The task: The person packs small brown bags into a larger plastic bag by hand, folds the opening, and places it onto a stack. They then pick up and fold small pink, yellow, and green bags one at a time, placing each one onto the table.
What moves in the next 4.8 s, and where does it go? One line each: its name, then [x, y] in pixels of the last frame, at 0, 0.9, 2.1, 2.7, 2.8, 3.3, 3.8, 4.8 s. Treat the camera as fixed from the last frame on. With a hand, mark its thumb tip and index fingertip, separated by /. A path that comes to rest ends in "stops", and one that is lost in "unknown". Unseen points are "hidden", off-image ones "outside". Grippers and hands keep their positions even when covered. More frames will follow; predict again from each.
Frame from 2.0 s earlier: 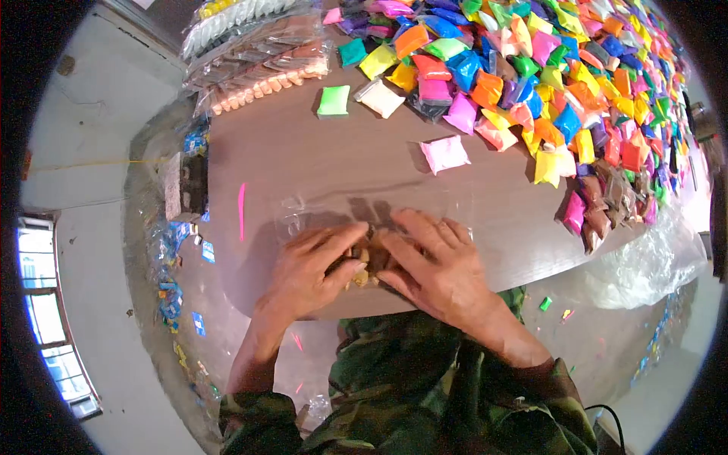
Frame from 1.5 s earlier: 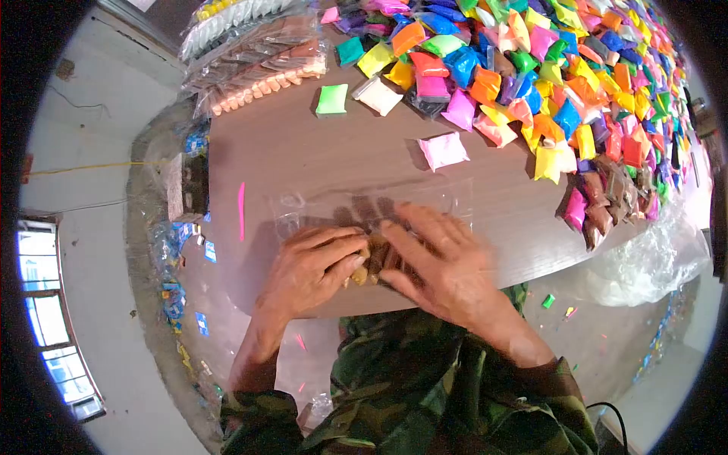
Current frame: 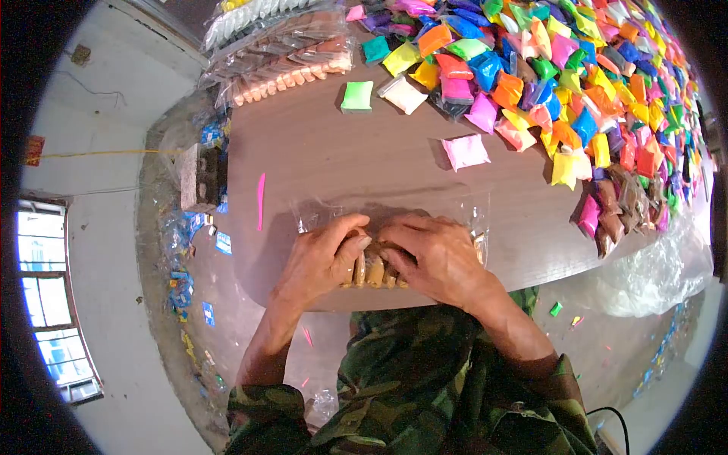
left hand: [362, 238]/[361, 224] [347, 228]/[357, 208] [348, 224]/[348, 215] [345, 259]/[349, 248] [344, 261]/[349, 250] [320, 261]/[317, 233] [311, 255]/[314, 232] [303, 275]/[314, 251]
right hand: [387, 252]/[391, 242] [393, 260]/[378, 236] [390, 259]/[378, 247] [391, 251]/[389, 232] [389, 255]/[383, 239] [385, 271]/[383, 258] [388, 267]/[383, 255] [396, 266]/[385, 259]

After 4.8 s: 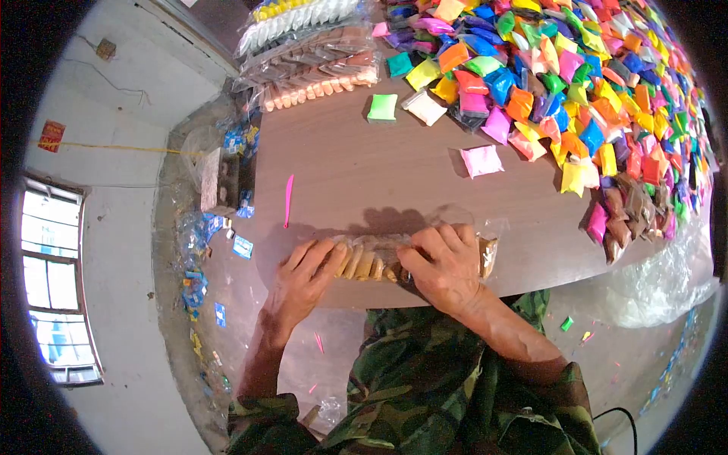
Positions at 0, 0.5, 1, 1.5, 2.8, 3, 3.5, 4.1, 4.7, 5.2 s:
clear plastic bag of brown packets: [394, 259] [398, 260] [408, 261] [409, 265] [408, 273] [405, 260] [405, 250] [360, 178] [287, 56] [292, 44]
left hand: [326, 270]/[339, 247] [344, 284]/[338, 249] [342, 282]/[339, 249] [341, 279]/[338, 247] [338, 275]/[333, 258] [334, 253]/[336, 254] [334, 258]/[327, 233] [267, 183]/[273, 181] [215, 67]/[226, 77] [234, 50]/[237, 74]
right hand: [415, 263]/[406, 255] [413, 269]/[404, 256] [460, 266]/[455, 252] [456, 291]/[455, 274] [482, 279]/[490, 256] [481, 232]/[484, 224] [479, 227]/[486, 208] [444, 155]/[457, 128] [353, 18]/[370, 16] [341, 15]/[370, 14]

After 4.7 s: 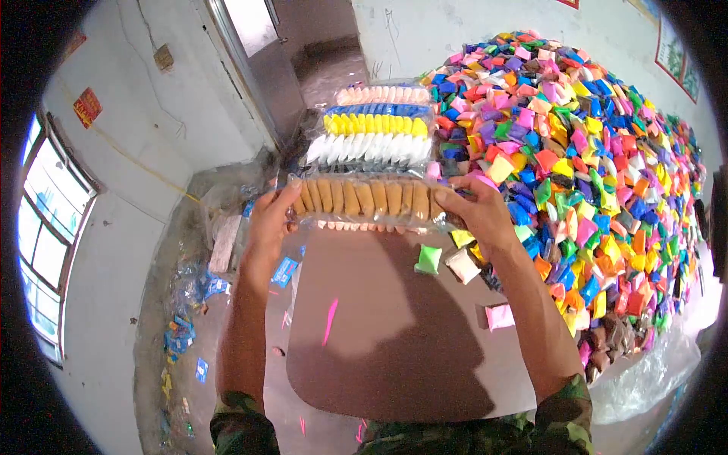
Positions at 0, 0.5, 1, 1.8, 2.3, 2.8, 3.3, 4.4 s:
clear plastic bag of brown packets: [364, 199] [360, 173] [372, 174] stops
left hand: [294, 185]/[300, 195] [306, 160]/[301, 184] [287, 167]/[286, 182] outside/[504, 410] unknown
right hand: [438, 195]/[446, 186] [415, 166]/[436, 166] [444, 184]/[450, 187] [474, 390]/[474, 383] unknown

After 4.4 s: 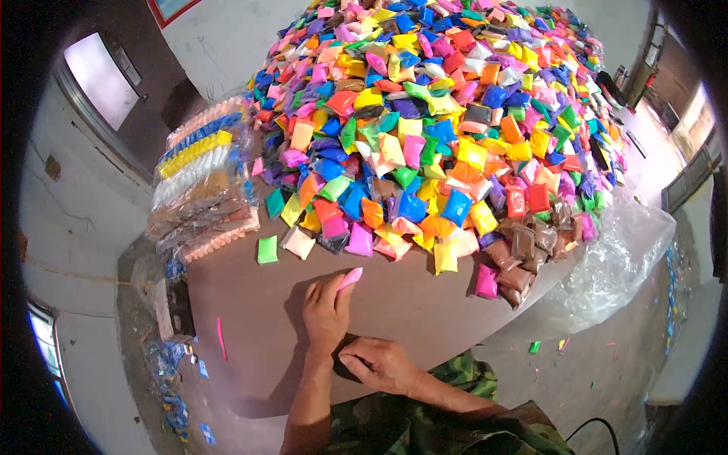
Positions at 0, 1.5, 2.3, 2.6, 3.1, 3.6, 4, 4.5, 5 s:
light pink packet: [350, 279] [360, 293] [432, 282] [492, 185] stops
pale yellow packet: [445, 257] [445, 257] [445, 257] [445, 257] [443, 258] [348, 340] [362, 344] [374, 339] [367, 335]
left hand: [348, 286]/[341, 277] [361, 296]/[355, 292] [440, 286]/[431, 272] [449, 247]/[435, 230] [443, 271]/[435, 250] [335, 346]/[337, 329] [353, 342]/[353, 336] [341, 322]/[365, 333] [350, 331]/[357, 342]
right hand: [346, 361]/[343, 353] [347, 362]/[346, 357] [353, 368]/[352, 361] [353, 368]/[351, 361] [352, 371]/[348, 364] [369, 341]/[375, 320] [368, 341]/[366, 336] [384, 332]/[379, 329] [375, 333]/[370, 325]

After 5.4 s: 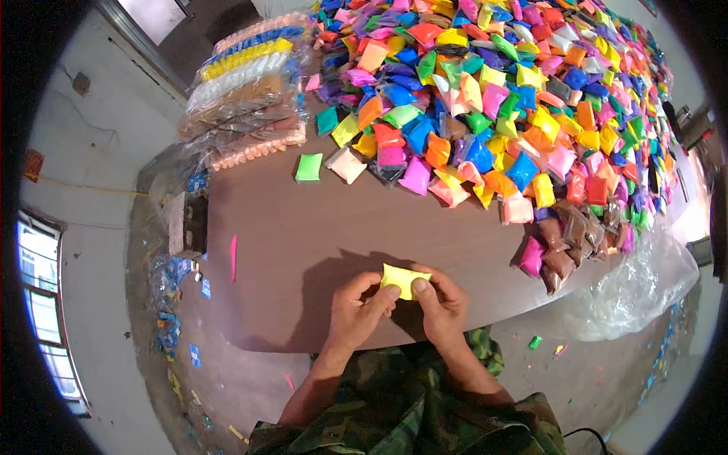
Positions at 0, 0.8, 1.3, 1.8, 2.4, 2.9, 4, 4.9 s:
pale yellow packet: [404, 282] [384, 296] [384, 293] [389, 302] [317, 280] [299, 269] stops
pale yellow packet: [346, 130] [346, 130] [346, 130] [346, 130] [346, 130] [346, 130] [349, 128] [385, 281]
left hand: [394, 286]/[393, 286] [388, 287]/[385, 289] [379, 289]/[381, 285] [374, 309]/[380, 293] [301, 287]/[302, 277] [284, 279]/[283, 270] [347, 152]/[337, 130] [373, 285]/[374, 269]
right hand: [419, 282]/[412, 269] [401, 292]/[398, 280] [391, 295]/[394, 282] [399, 293]/[398, 288] [406, 284]/[400, 286] [403, 281]/[398, 280] [395, 288]/[396, 283] [391, 285]/[390, 268]

